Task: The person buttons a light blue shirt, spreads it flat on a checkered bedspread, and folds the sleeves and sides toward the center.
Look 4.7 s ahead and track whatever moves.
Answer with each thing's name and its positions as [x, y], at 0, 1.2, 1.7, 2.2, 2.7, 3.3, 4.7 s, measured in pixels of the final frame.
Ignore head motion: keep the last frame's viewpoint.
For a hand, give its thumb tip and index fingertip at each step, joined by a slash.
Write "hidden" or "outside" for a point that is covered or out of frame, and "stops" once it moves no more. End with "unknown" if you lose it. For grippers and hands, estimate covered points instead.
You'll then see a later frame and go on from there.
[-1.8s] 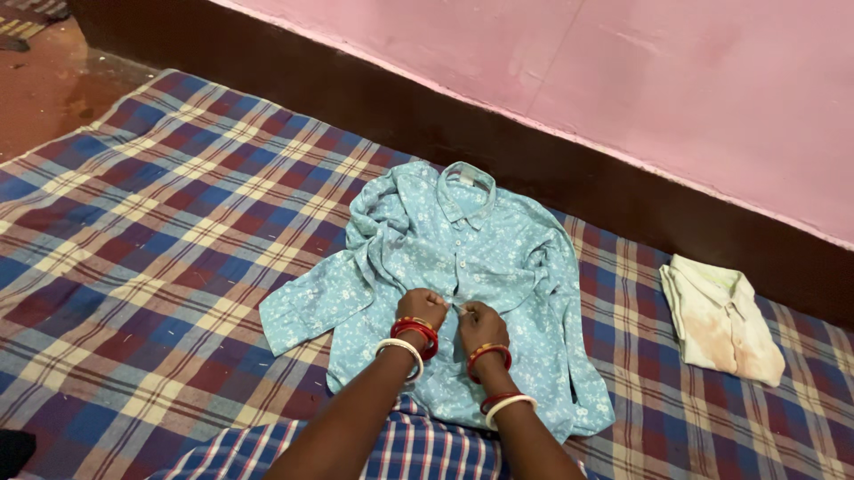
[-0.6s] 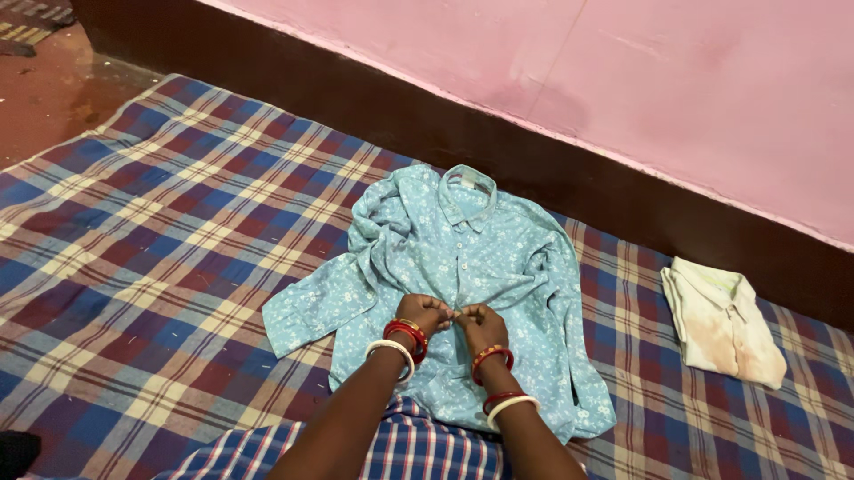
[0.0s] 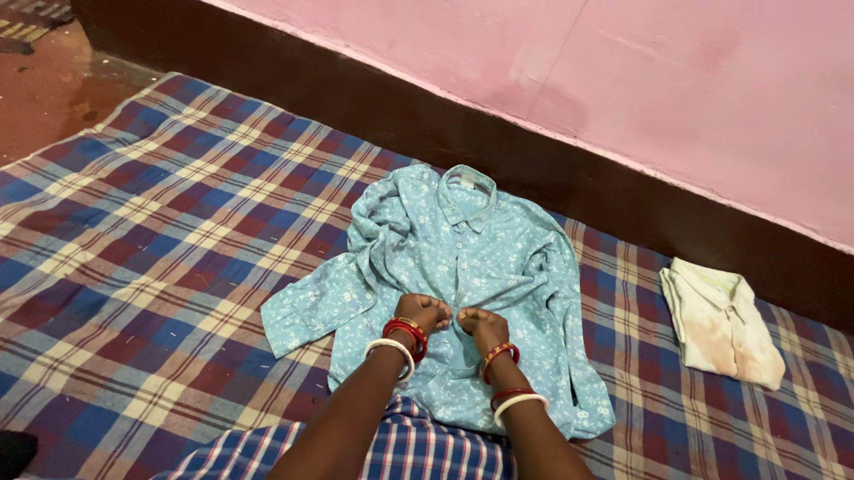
left hand: [445, 310]/[449, 312] [443, 313]/[447, 311] [448, 310]/[444, 312] [446, 311]/[446, 313] [439, 314]/[431, 291] [387, 258]/[378, 260] [452, 306]/[451, 302]
right hand: [459, 318]/[459, 315] [454, 318]/[452, 316] [449, 315]/[457, 321] [448, 318]/[456, 320] [464, 314]/[471, 313] [544, 302]/[551, 310] [460, 324]/[474, 314]

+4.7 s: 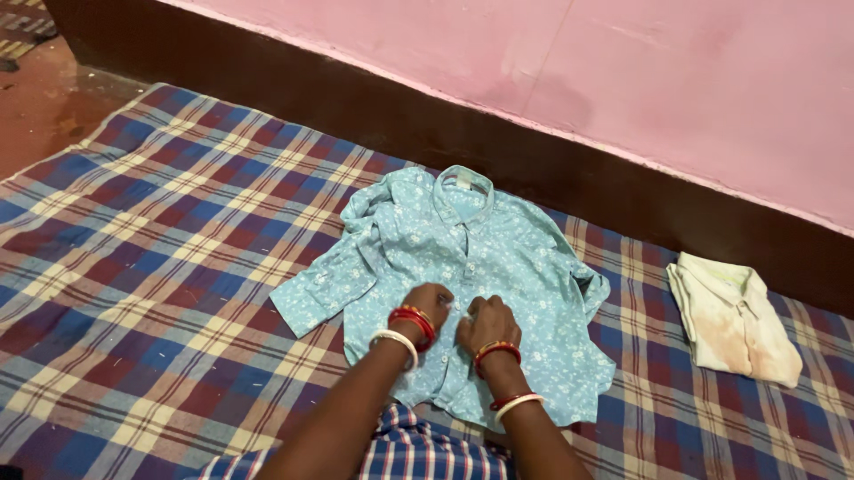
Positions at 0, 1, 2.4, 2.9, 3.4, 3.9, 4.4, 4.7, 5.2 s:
left hand: [450, 307]/[450, 302] [455, 297]/[454, 300] [457, 296]/[455, 300] [451, 296]/[452, 301] [444, 295]/[448, 299] [447, 393]/[424, 392] [408, 366]/[405, 371] [437, 357]/[434, 354] [427, 348]/[423, 352]
right hand: [459, 326]/[473, 314] [477, 298]/[473, 300] [458, 301]/[463, 305] [459, 300]/[461, 308] [478, 297]/[479, 301] [464, 358]/[464, 358] [456, 352]/[460, 360] [451, 345]/[455, 347] [459, 361]/[465, 359]

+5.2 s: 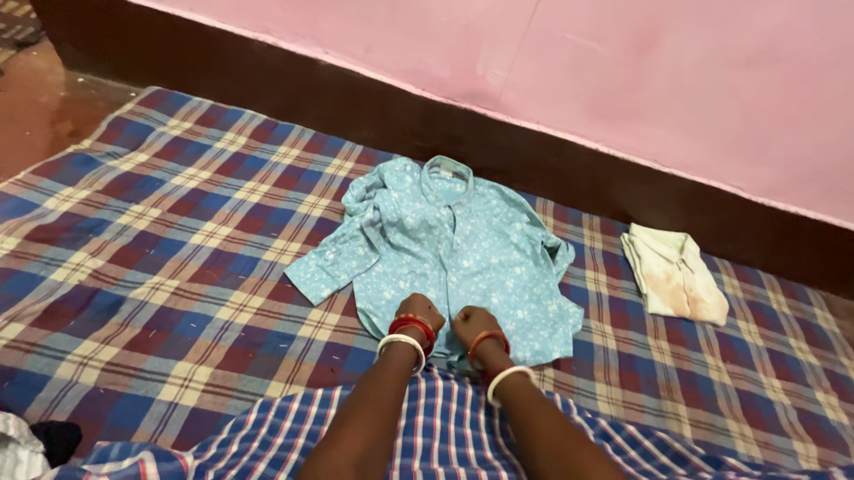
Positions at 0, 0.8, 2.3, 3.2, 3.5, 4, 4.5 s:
light blue floral shirt: [451, 271] [451, 274] [451, 272] [442, 277] [447, 284] [479, 271] [593, 254]
left hand: [435, 317]/[431, 322] [441, 317]/[437, 322] [442, 316]/[438, 319] [433, 319]/[435, 318] [437, 326]/[431, 323] [527, 247]/[555, 211] [525, 194]/[472, 176]
right hand: [460, 330]/[464, 328] [452, 323]/[453, 326] [443, 321]/[447, 326] [466, 312]/[464, 315] [530, 322]/[558, 313] [532, 242]/[528, 233] [722, 130]/[711, 127]

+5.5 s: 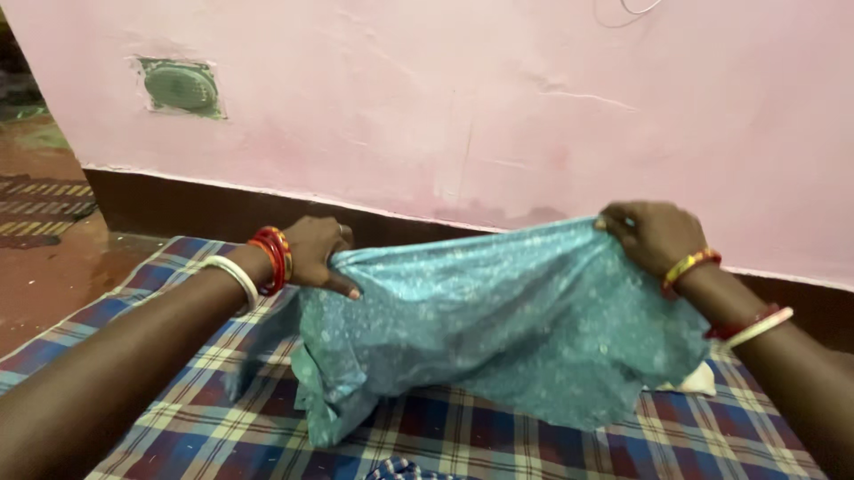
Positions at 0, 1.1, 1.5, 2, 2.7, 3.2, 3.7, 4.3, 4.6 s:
light blue floral shirt: [474, 320] [419, 184] [427, 298] [425, 330] [426, 240] [416, 333] [417, 343] [409, 368] [407, 353]
left hand: [354, 299]/[330, 258] [291, 157]/[302, 130] [299, 346]/[301, 335] [261, 366]/[265, 358] [280, 272]/[275, 268] [269, 444]/[270, 426] [337, 441]/[344, 394] outside/[324, 479] [421, 404]/[414, 369]
right hand: [598, 222]/[600, 219] [572, 203]/[559, 190] [572, 339]/[552, 333] [551, 382]/[551, 370] [609, 281]/[587, 264] [576, 383]/[560, 379] [484, 431]/[470, 404] [472, 454]/[469, 449] [420, 410]/[417, 378]

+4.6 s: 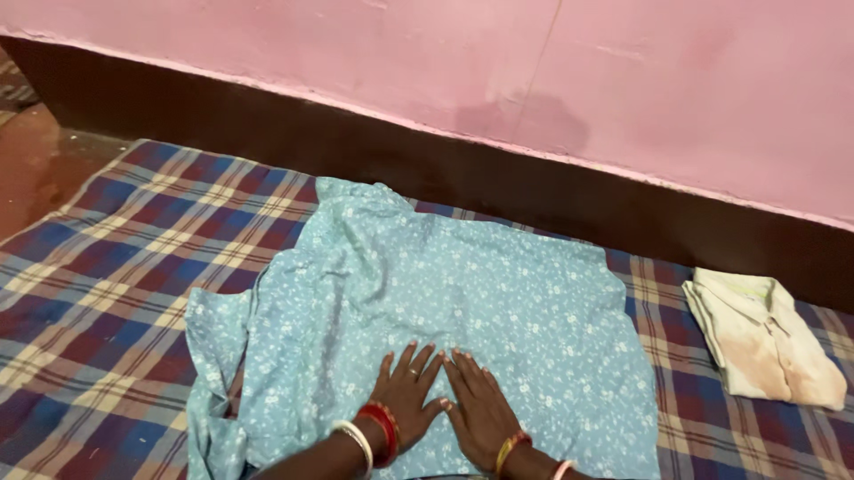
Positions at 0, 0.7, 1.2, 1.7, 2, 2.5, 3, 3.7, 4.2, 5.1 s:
light blue floral shirt: [438, 344] [424, 354] [417, 331] [393, 334] [413, 333] [415, 319] stops
left hand: [451, 399]/[442, 350] [377, 327]/[351, 289] [266, 304]/[290, 258] [389, 310]/[375, 276] [390, 310]/[370, 277] [442, 310]/[430, 277] [447, 310]/[434, 275] [450, 340]/[444, 297] [444, 343]/[441, 306] [420, 327]/[391, 285]
right hand: [448, 405]/[446, 361] [475, 374]/[485, 336] [393, 346]/[399, 316] [374, 336]/[373, 303] [461, 297]/[470, 271] [519, 286]/[530, 264] [489, 258]/[495, 238] [490, 346]/[500, 314] [461, 352]/[472, 318] [456, 348]/[459, 315]

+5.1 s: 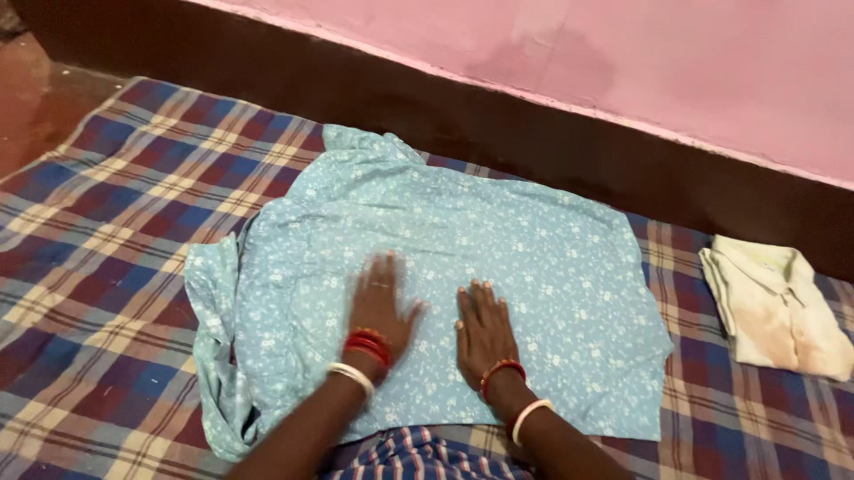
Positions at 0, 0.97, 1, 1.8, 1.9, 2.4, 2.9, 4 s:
left hand: [423, 300]/[394, 254] [452, 332]/[435, 288] [452, 332]/[435, 288] [447, 330]/[432, 288] [450, 331]/[436, 289] [436, 321]/[429, 285] [410, 335]/[400, 292] [436, 330]/[425, 293]
right hand: [460, 323]/[465, 288] [537, 365]/[552, 327] [551, 366]/[568, 329] [613, 338]/[611, 317] [514, 357]/[514, 320] [489, 328]/[508, 294] [451, 342]/[461, 303] [536, 325]/[548, 300]

